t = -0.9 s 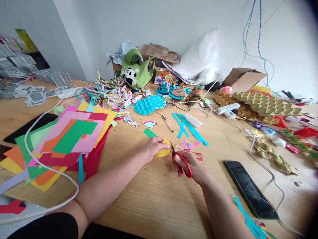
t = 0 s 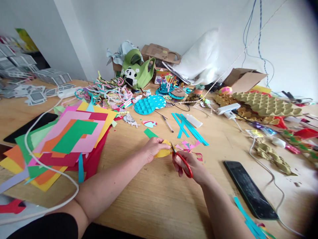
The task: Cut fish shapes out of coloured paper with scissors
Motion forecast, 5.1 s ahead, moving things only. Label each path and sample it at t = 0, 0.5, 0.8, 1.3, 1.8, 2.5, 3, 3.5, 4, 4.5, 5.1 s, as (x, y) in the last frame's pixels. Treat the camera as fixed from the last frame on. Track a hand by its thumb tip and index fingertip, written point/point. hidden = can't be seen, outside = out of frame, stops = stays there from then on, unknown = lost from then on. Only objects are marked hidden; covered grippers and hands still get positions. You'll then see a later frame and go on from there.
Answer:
small yellow paper piece: (164, 150) (164, 150) (164, 151) (168, 139) (163, 139) stops
right hand: (170, 159)/(177, 165) (170, 160)/(177, 165) (172, 157)/(178, 165) (176, 150)/(179, 162) (172, 151)/(175, 162) (171, 153)/(173, 163) (171, 153)/(174, 163) (171, 154)/(174, 164) (169, 156)/(174, 163) stops

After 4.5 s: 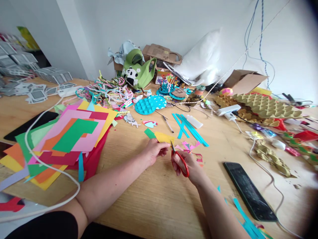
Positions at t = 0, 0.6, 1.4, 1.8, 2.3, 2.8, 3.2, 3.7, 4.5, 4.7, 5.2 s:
small yellow paper piece: (164, 138) (165, 138) (165, 139) (165, 139) (166, 141) (167, 144) (167, 149) (166, 154) stops
left hand: (171, 146)/(167, 146) (171, 146)/(168, 146) (171, 146)/(168, 146) (171, 145)/(168, 146) (168, 138)/(165, 138) (167, 142)/(164, 139) (169, 148)/(167, 143) (173, 147)/(168, 148) stops
right hand: (169, 156)/(175, 165) (170, 157)/(175, 164) (170, 156)/(175, 165) (170, 157)/(175, 164) (172, 155)/(175, 164) (175, 155)/(177, 165) (176, 155)/(178, 165) (173, 158)/(176, 166) stops

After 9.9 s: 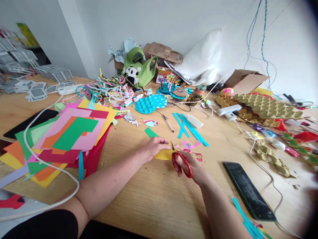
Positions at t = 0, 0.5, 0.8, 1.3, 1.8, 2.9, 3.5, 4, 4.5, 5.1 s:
small yellow paper piece: (164, 154) (165, 153) (168, 148) (169, 142) (167, 140) (163, 139) stops
left hand: (174, 148)/(171, 148) (175, 147)/(171, 148) (173, 150)/(170, 148) (168, 143)/(169, 142) (169, 141)/(167, 142) (172, 144)/(170, 145) stops
right hand: (171, 158)/(176, 164) (172, 158)/(177, 164) (176, 151)/(179, 163) (177, 148)/(178, 161) (175, 149)/(175, 159) (169, 152)/(172, 160) stops

